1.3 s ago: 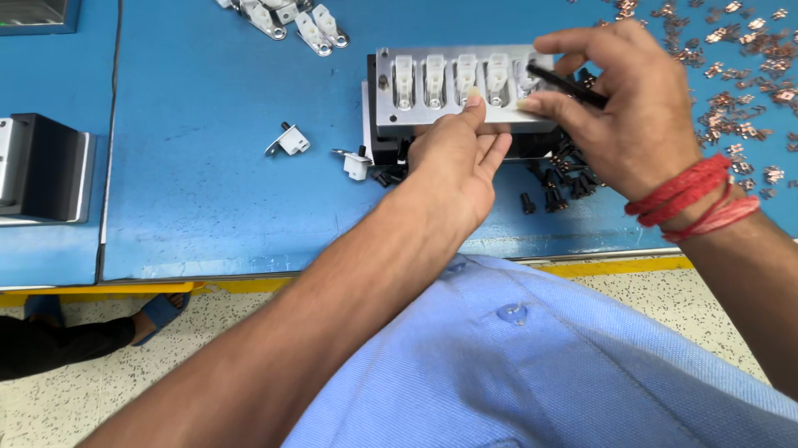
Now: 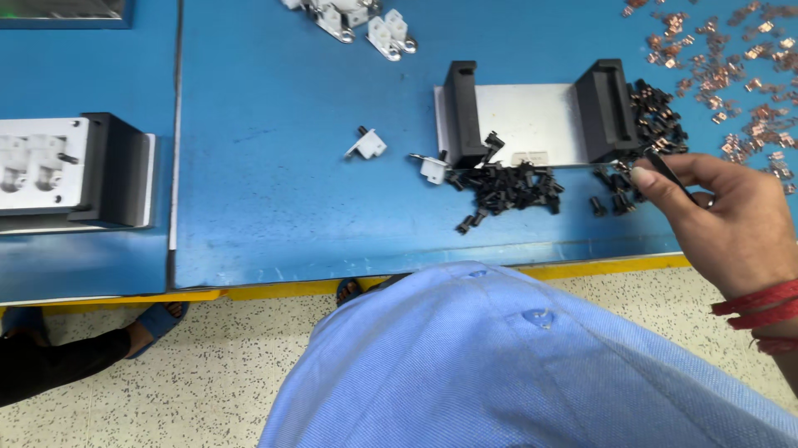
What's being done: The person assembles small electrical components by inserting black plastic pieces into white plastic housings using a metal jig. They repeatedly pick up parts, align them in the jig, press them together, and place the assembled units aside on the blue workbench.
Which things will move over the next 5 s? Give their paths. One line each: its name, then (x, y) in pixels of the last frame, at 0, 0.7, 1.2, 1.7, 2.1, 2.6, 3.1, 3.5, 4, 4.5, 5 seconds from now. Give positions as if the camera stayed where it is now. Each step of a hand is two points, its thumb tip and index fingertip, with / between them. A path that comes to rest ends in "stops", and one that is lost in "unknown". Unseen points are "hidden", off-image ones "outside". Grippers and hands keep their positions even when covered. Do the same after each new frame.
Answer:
metal jig plate with five slots: hidden hidden hidden hidden hidden (122, 28) (208, 83) (543, 110) (564, 115) stops
black tweezers: (671, 178) (627, 203) (607, 135) (661, 178) (763, 132) (616, 191) (584, 225) (674, 231) (688, 202) (569, 155) (573, 127)
white plastic housing with metal tab: (368, 144) (368, 144) (368, 144) (368, 144) (368, 144) (368, 144) (368, 144) (368, 144) (368, 144) (368, 144) (403, 160)
white plastic housing with metal tab: (433, 169) (433, 169) (433, 169) (433, 169) (433, 169) (433, 169) (433, 169) (433, 169) (433, 169) (454, 172) (480, 174)
white plastic housing with metal tab: (380, 37) (401, 42) (522, 169) (500, 188) (399, 176) (405, 194) (405, 194) (405, 194) (405, 194) (501, 150) (516, 110)
small black plastic piece: hidden hidden hidden (546, 186) (481, 183) (410, 180) (410, 180) hidden hidden hidden hidden
left hand: (205, 189)/(177, 164) (418, 72)/(402, 28) (550, 191)/(560, 154) (529, 209)/(528, 181) (435, 194)/(438, 158) (173, 141)/(144, 79) (249, 118)/(251, 30) (556, 155)/(593, 50) (471, 174)/(445, 132) (501, 179)/(473, 152) (486, 178)/(478, 151)
right hand: (633, 182)/(644, 172) (597, 225)/(608, 202) (567, 174)/(570, 163) (631, 198)/(641, 172) (691, 148)/(657, 139) (583, 198)/(569, 195) (555, 227)/(544, 224) (647, 235)/(637, 236) (652, 212)/(637, 204) (506, 177)/(518, 130) (520, 194)/(546, 133)

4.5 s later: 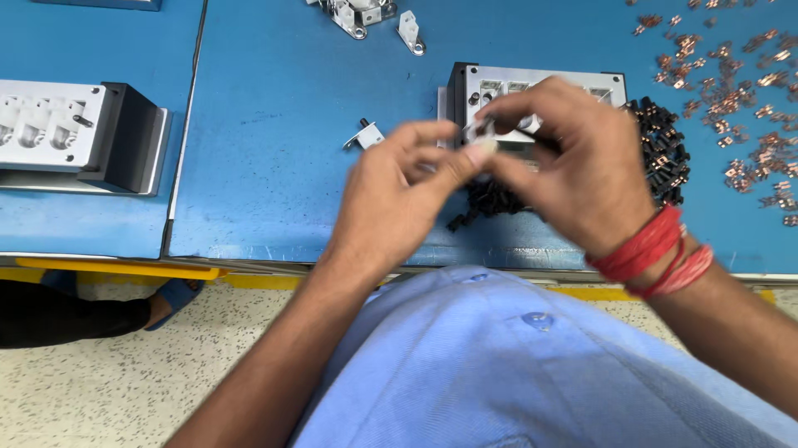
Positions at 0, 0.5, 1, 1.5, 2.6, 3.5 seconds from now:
black tweezers: (539, 137) (546, 112) (554, 88) (592, 99) (691, 170) (668, 161)
white plastic housing with metal tab: (368, 136) (391, 145) (418, 155) (551, 103) (567, 84) (567, 84)
white plastic housing with metal tab: (431, 157) (456, 154) (510, 102) (533, 92) stops
white plastic housing with metal tab: (480, 134) (491, 92) stops
white plastic housing with metal tab: (410, 31) (410, 31) (410, 31) (410, 31) (525, 130) (534, 169)
small black plastic piece: hidden hidden hidden hidden (598, 158) (563, 174)
left hand: (471, 157)/(451, 134) (460, 158)/(457, 134) (429, 168)/(434, 128) (526, 76)/(495, 59) (514, 152)/(542, 106) (547, 189)/(559, 164)
right hand: (477, 156)/(491, 111) (489, 173)/(516, 113) (499, 117)/(527, 63) (546, 114)/(572, 77) (624, 178)/(620, 155) (620, 162)/(630, 135)

